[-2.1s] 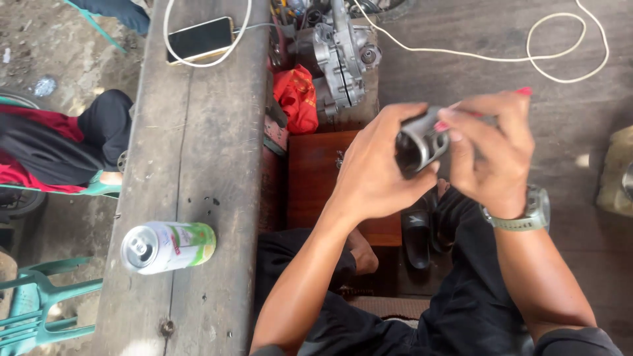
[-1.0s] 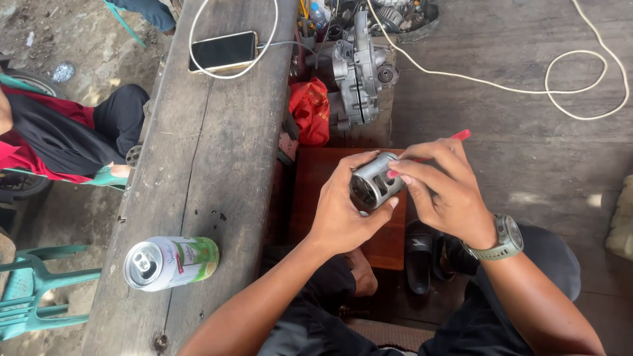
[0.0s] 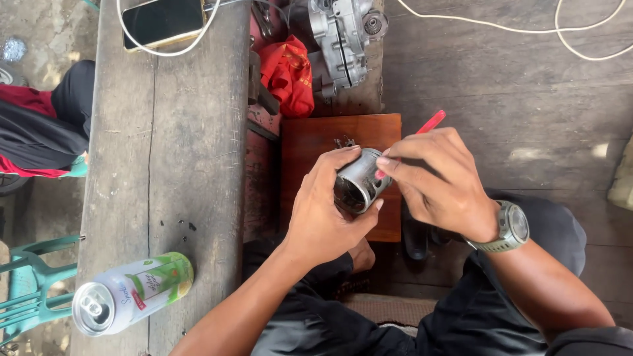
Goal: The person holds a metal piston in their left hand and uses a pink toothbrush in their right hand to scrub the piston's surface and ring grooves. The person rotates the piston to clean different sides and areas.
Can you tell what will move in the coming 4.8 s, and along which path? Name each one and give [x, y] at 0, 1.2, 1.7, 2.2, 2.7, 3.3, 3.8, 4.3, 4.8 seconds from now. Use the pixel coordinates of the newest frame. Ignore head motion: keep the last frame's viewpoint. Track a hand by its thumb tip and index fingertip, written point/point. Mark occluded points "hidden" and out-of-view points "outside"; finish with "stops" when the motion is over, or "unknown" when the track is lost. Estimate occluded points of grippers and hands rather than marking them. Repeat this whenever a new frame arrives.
silver metal piston: [361, 182] [367, 187] [369, 191] [367, 194] [369, 202] [370, 205] stops
pink toothbrush: [409, 145] [413, 138] [409, 141] [406, 151] [402, 165] [402, 166] [404, 164] [402, 165] [398, 170]
left hand: [377, 204]/[359, 153] [380, 212]/[363, 163] [380, 216]/[365, 165] [374, 213]/[360, 172] [374, 197]/[361, 181] [371, 194]/[366, 182] stops
right hand: [396, 165]/[382, 169] [397, 159]/[382, 163] [397, 171]/[382, 168] [395, 177]/[386, 176] [395, 190]/[384, 188] [396, 192]/[385, 191] [396, 189]/[385, 187] [396, 193]/[385, 190] [397, 205]/[389, 195]

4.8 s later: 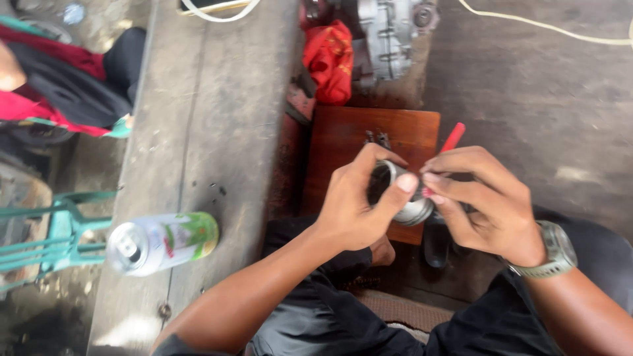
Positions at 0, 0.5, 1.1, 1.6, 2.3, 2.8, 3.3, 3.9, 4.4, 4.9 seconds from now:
pink toothbrush: [443, 160] [437, 162] [446, 157] [450, 157] [451, 161] [456, 158] [460, 153] [455, 158] [459, 154] [460, 156]
right hand: [435, 197]/[429, 185] [431, 186]/[430, 179] [437, 181]/[437, 176] [436, 186]/[432, 182] [436, 197]/[434, 187] [437, 189]/[434, 180] [442, 181]/[438, 173] [437, 190]/[433, 178] [443, 185]/[438, 174] [441, 195]/[436, 182]

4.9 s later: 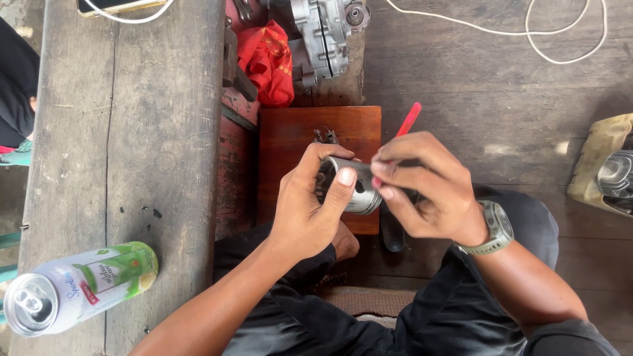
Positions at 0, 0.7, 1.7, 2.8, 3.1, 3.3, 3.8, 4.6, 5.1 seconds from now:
left hand: [349, 174]/[350, 161] [348, 173]/[349, 159] [349, 173]/[351, 159] [351, 167]/[353, 157] [347, 173]/[352, 156] [345, 173]/[350, 164] [340, 175]/[348, 158] [333, 179]/[346, 158] [334, 180]/[346, 161]
right hand: [384, 186]/[378, 174] [387, 187]/[381, 174] [390, 175]/[380, 164] [394, 176]/[389, 165] [394, 173]/[388, 163] [390, 176]/[385, 164] [391, 171]/[390, 163] [396, 171]/[394, 160] [397, 166]/[396, 157]

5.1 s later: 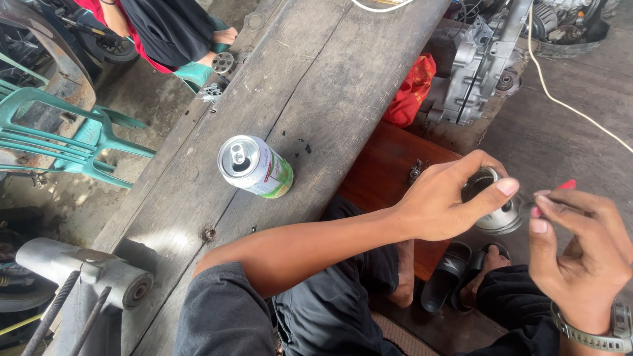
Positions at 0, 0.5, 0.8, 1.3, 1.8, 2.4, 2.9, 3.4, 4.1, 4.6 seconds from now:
pink toothbrush: [553, 198] [558, 196] [562, 197] [568, 193] [566, 196] [568, 196] [560, 200] stops

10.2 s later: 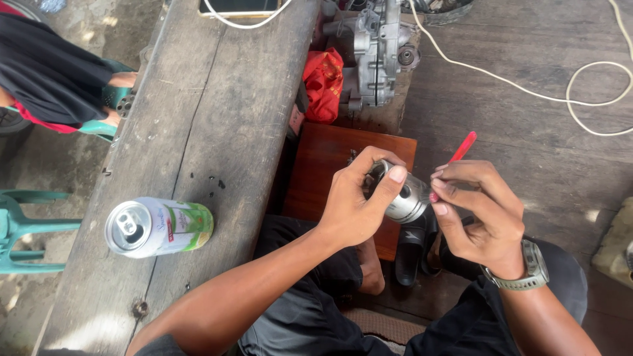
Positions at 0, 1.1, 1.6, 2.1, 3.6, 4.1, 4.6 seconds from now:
right hand: [440, 200]/[439, 194] [436, 200]/[429, 188] [435, 204]/[428, 192] [437, 193]/[429, 182] [432, 203]/[424, 191] stops

